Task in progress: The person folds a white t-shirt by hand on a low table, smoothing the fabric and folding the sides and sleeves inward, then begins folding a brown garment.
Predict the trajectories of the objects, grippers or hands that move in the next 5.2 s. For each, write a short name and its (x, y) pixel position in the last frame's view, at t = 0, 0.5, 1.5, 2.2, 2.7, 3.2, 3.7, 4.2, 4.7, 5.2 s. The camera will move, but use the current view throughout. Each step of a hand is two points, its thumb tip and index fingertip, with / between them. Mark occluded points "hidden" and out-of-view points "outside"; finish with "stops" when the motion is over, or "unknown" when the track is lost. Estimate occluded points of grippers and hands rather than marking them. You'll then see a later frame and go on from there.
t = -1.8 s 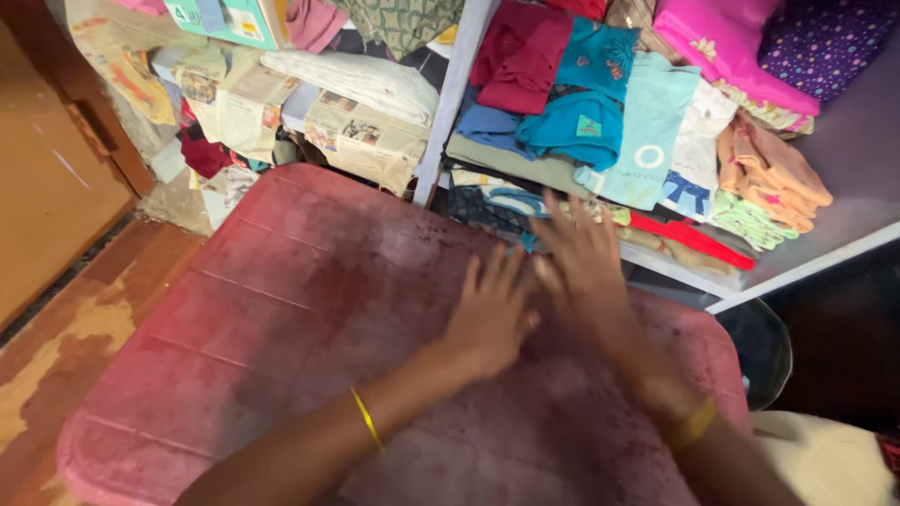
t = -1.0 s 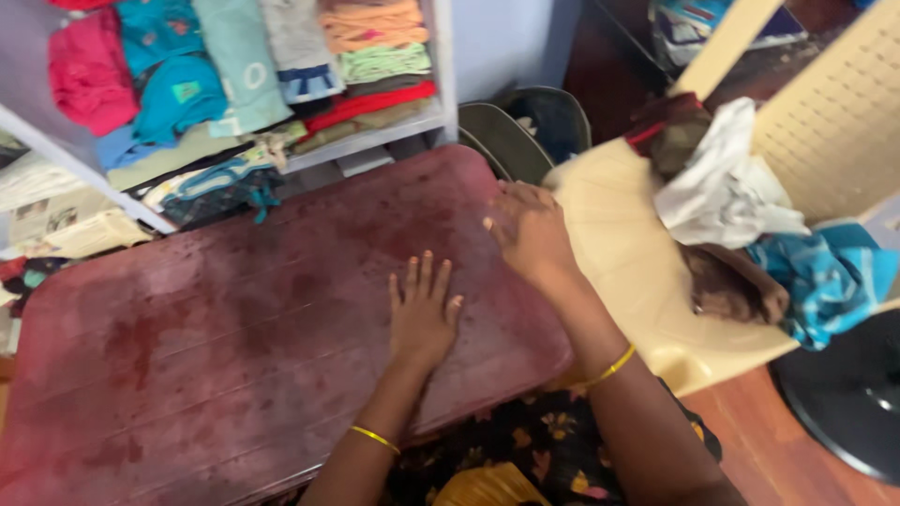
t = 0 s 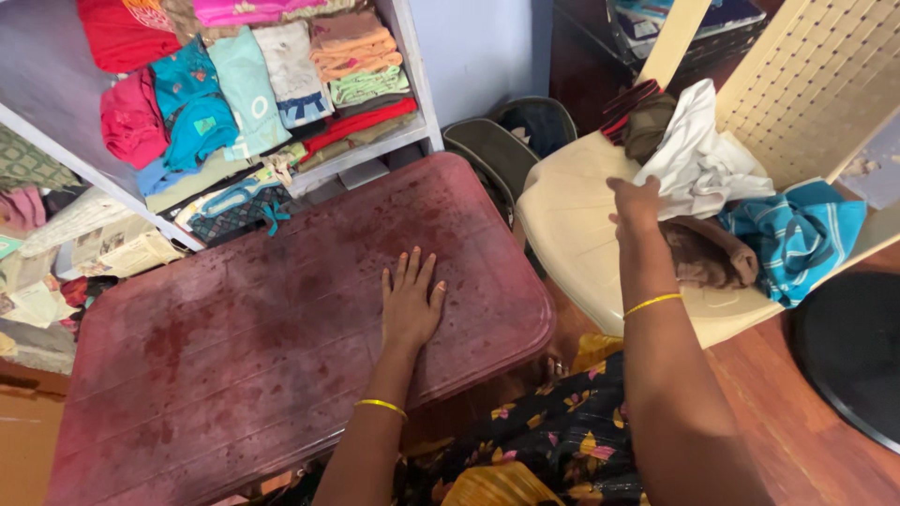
white t-shirt: (699, 162) (704, 159) (451, 268) (340, 300) (333, 303) (352, 281) (376, 267) (382, 288) (374, 286) (334, 288)
left hand: (442, 285)/(431, 254) (441, 286)/(430, 257) (433, 284)/(418, 265) (213, 335)/(215, 336) (221, 330)/(212, 305) (191, 311)/(178, 301) (371, 348)/(382, 331) (219, 318)/(208, 305) (336, 317)/(342, 288) (340, 304)/(351, 283)
right hand: (611, 180)/(649, 177) (605, 150)/(672, 131) (437, 226)/(435, 217) (444, 229)/(442, 217) (377, 267)/(365, 265) (404, 183)/(402, 189) (433, 150)/(426, 155) (426, 199)/(427, 176) (369, 268)/(376, 250) (311, 306)/(313, 302)

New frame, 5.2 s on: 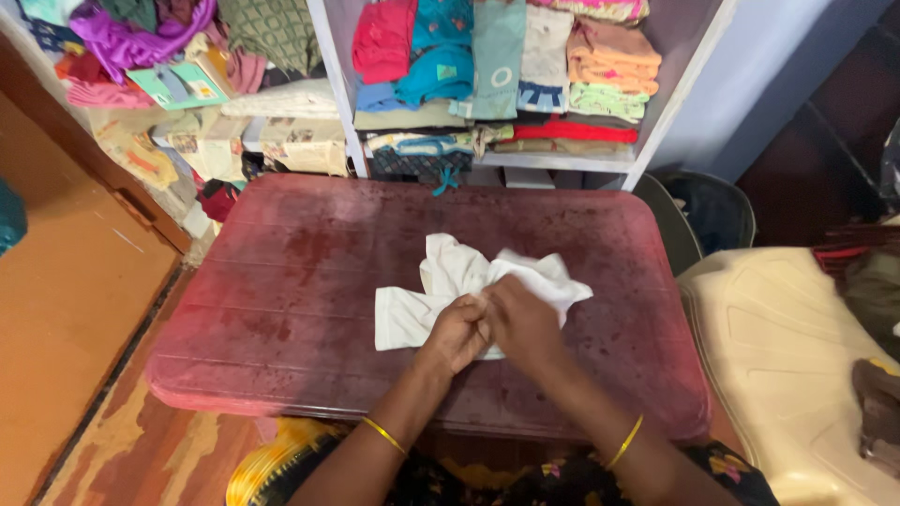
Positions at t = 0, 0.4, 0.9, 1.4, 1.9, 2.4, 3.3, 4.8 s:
white t-shirt: (471, 284) (466, 298) (419, 311) (466, 301) (501, 301) (498, 297) (476, 295) (466, 280)
left hand: (485, 306)/(502, 289) (453, 282)/(470, 268) (430, 276)/(448, 243) (477, 307)/(484, 287) (477, 298)/(490, 270) (466, 314)/(485, 306) (479, 283)/(480, 277) (407, 246)/(419, 246)
right hand: (486, 302)/(487, 298) (436, 364)/(442, 359) (408, 433)/(415, 423) (547, 264)/(551, 265) (575, 264)/(568, 240) (592, 258)/(584, 237) (495, 297)/(480, 287) (523, 278)/(508, 252)

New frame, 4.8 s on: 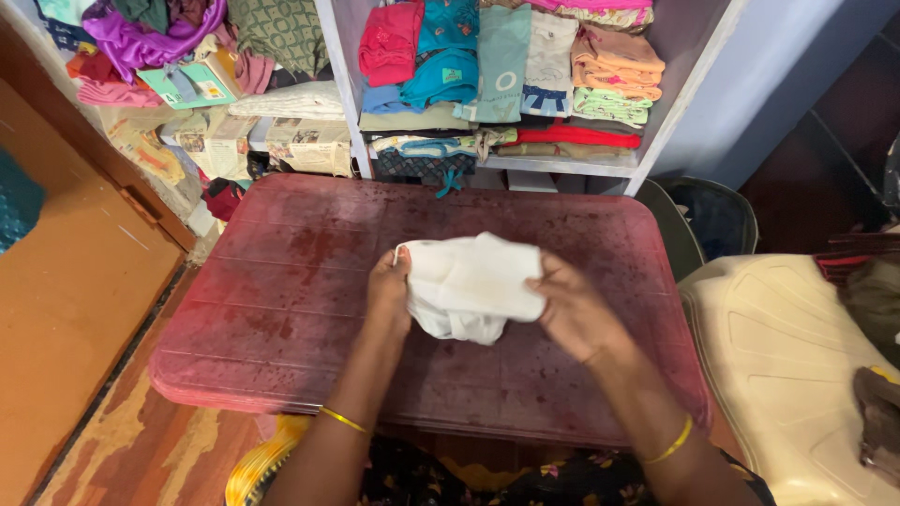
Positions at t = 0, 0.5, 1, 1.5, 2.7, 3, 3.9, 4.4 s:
white t-shirt: (471, 284) (478, 307) (504, 305) (579, 347) (497, 282) (494, 276) (488, 256) (477, 256)
left hand: (412, 249)/(424, 249) (516, 307)/(517, 299) (548, 337)/(555, 343) (552, 335)/(552, 321) (383, 252)/(364, 227) (470, 353)/(456, 342) (343, 255)/(344, 250) (321, 254)/(320, 232)
right hand: (529, 283)/(514, 257) (516, 301)/(502, 258) (502, 305)/(489, 297) (529, 275)/(513, 266) (728, 239)/(718, 227) (629, 257)/(622, 247) (642, 242)/(641, 243) (628, 254)/(631, 243)

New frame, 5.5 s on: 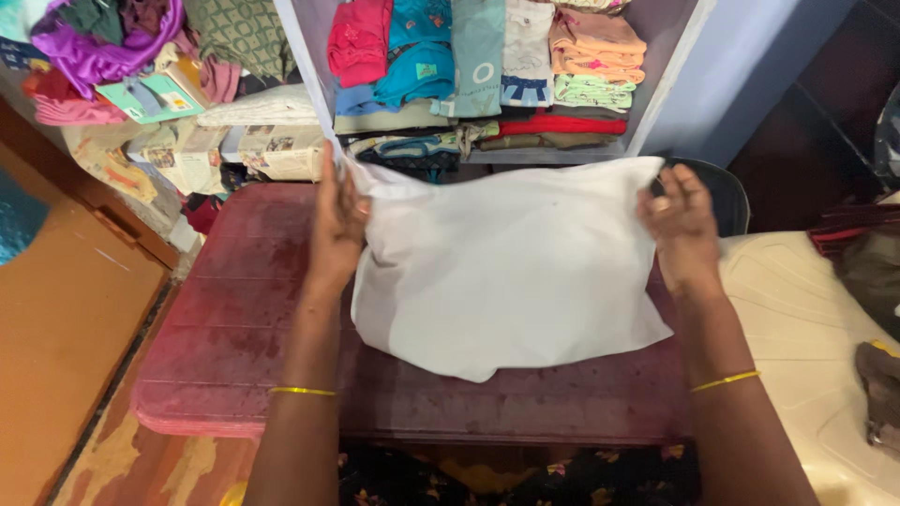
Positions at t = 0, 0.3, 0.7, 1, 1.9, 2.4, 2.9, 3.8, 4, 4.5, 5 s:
white t-shirt: (506, 267) (515, 282) (511, 280) (506, 268) (491, 268) (487, 271) (508, 285) (494, 284) (497, 284) (484, 277) (487, 277)
left hand: (364, 205)/(323, 157) (367, 271)/(357, 276) (370, 275)/(364, 279) (348, 243)/(345, 229) (316, 317)/(326, 315) (364, 311)/(363, 306) (363, 277)/(353, 256) (362, 272)/(359, 249) (368, 261)/(350, 227) (372, 275)/(377, 270) (400, 303)/(405, 297)
right hand: (660, 201)/(674, 179) (635, 243)/(638, 231) (606, 289)/(606, 262) (605, 288)/(607, 255) (602, 303)/(599, 272) (559, 346)/(559, 336) (640, 310)/(643, 311) (379, 226)/(375, 199) (388, 211)/(392, 199) (392, 212)/(387, 204) (400, 208)/(394, 211)

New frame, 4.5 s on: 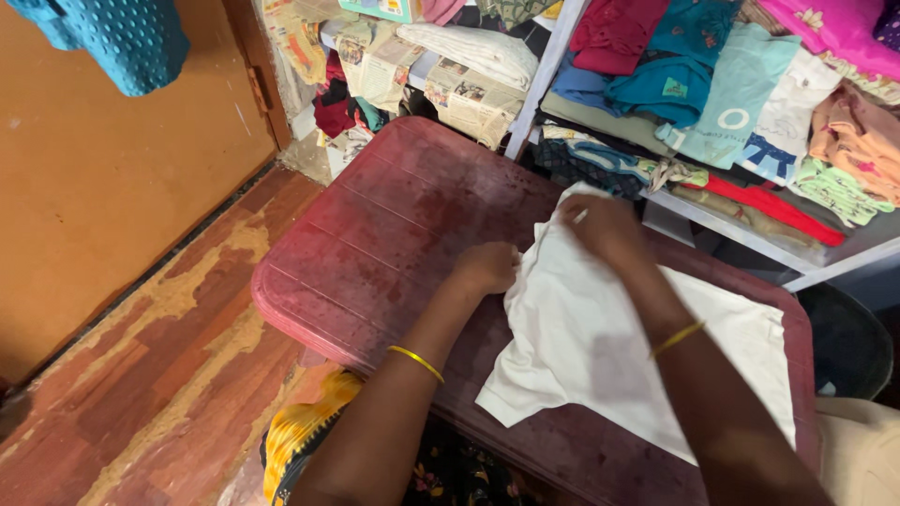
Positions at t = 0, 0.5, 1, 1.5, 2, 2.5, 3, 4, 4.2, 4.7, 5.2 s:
white t-shirt: (633, 330) (634, 332) (633, 332) (636, 332) (639, 339) (613, 314) (597, 299) (614, 325) (616, 328) (616, 343) (600, 346)
left hand: (511, 270)/(514, 266) (526, 310)/(530, 305) (536, 301)/(534, 304) (547, 310)/(546, 313) (546, 314)/(547, 316) (510, 261)/(512, 260) (476, 266)/(472, 258) (479, 292)/(477, 292) (482, 299)/(477, 294) (516, 272)/(505, 260) (529, 285)/(529, 250)
right hand: (567, 221)/(563, 210) (570, 219)/(561, 219) (542, 226)/(537, 212) (604, 246)/(599, 232) (581, 250)/(590, 247) (581, 200)/(586, 189) (634, 282)/(635, 265) (715, 504)/(723, 474) (726, 480)/(725, 477) (784, 394)/(773, 385) (772, 331)/(787, 340)

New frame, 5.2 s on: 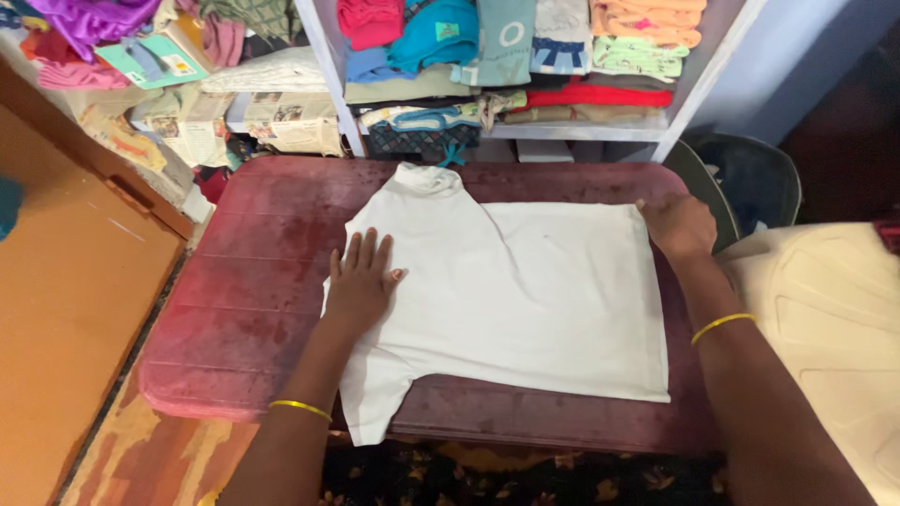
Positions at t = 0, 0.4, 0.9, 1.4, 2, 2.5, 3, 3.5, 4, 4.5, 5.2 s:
white t-shirt: (492, 295) (496, 293) (491, 291) (492, 286) (475, 297) (487, 286) (497, 279) (493, 282) (505, 287) (499, 278) (489, 260)
left hand: (399, 272)/(386, 239) (399, 273)/(384, 239) (415, 267)/(400, 225) (376, 258)/(360, 230) (331, 275)/(325, 269) (327, 285)/(325, 282) (365, 277)/(375, 260) (427, 330)/(423, 299) (381, 285)/(371, 278) (310, 290)/(310, 286) (316, 257)/(309, 233)
right hand: (640, 205)/(658, 207) (642, 207)/(648, 204) (533, 235)/(542, 200) (575, 233)/(597, 199) (549, 332)/(542, 306) (410, 471)/(386, 442) (462, 305)/(451, 295) (463, 311)/(445, 297) (449, 367)/(449, 320) (540, 345)/(529, 334) (648, 280)/(647, 269)

